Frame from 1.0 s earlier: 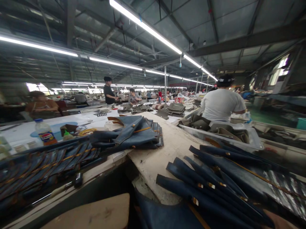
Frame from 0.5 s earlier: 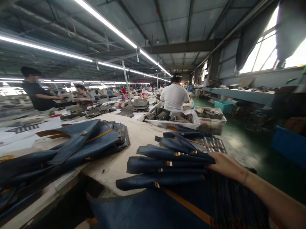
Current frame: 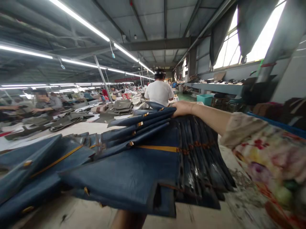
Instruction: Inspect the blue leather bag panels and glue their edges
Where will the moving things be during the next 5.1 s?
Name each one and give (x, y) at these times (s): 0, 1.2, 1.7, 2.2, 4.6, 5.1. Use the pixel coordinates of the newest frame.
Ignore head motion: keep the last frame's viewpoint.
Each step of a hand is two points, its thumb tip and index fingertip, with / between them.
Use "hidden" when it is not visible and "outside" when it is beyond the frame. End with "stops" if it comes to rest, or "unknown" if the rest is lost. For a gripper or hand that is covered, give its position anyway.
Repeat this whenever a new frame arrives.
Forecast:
stack of blue leather panels: (151, 159) (151, 145) stops
blue leather panel with tan stripe: (50, 162) (60, 167) (73, 158) outside (213, 218) (213, 218)
blue leather panel with tan stripe: hidden hidden hidden hidden (50, 161) (100, 188)
left hand: (136, 182)/(137, 172) (71, 212)/(75, 186) (41, 177)/(57, 158) (162, 171)/(153, 155) (36, 157)/(36, 159) unknown

